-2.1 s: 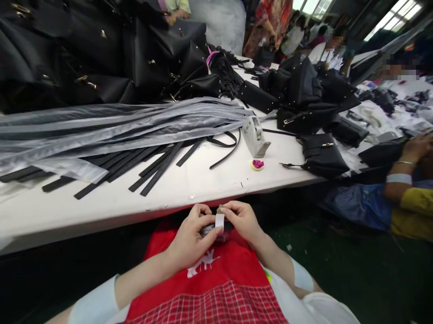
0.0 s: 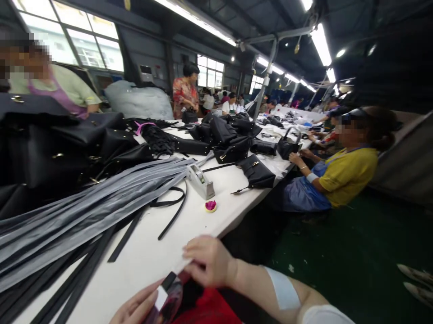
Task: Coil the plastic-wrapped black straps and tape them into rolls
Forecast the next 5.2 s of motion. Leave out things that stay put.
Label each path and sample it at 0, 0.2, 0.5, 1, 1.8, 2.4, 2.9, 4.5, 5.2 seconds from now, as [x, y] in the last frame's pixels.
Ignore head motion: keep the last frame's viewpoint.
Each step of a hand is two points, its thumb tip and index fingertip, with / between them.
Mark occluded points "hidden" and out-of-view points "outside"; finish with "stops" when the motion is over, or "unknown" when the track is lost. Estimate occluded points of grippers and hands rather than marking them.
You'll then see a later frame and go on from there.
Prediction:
coiled plastic-wrapped black strap: [168, 297] hidden hidden hidden [142, 276] [130, 285] [141, 274] hidden [160, 253]
right hand: [189, 267]/[184, 253] [214, 186]/[213, 186] unknown

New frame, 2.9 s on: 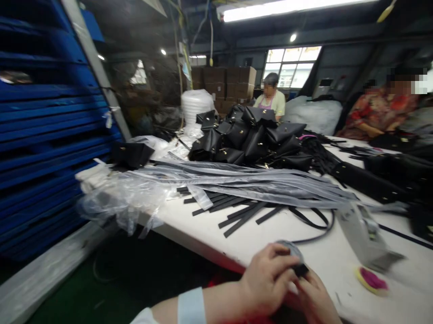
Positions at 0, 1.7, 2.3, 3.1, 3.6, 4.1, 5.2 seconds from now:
coiled plastic-wrapped black strap: [292, 259] hidden [307, 260] [384, 268] [404, 281] [370, 289] hidden
clear plastic bag: [123, 198] hidden [199, 162] [295, 257] [314, 265] [318, 264] [272, 234]

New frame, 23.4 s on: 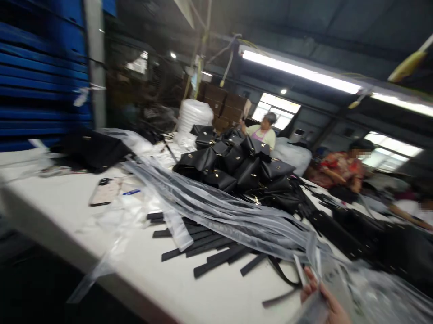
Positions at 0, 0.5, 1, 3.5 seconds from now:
long plastic-wrapped black strap: [313, 302] hidden outside outside

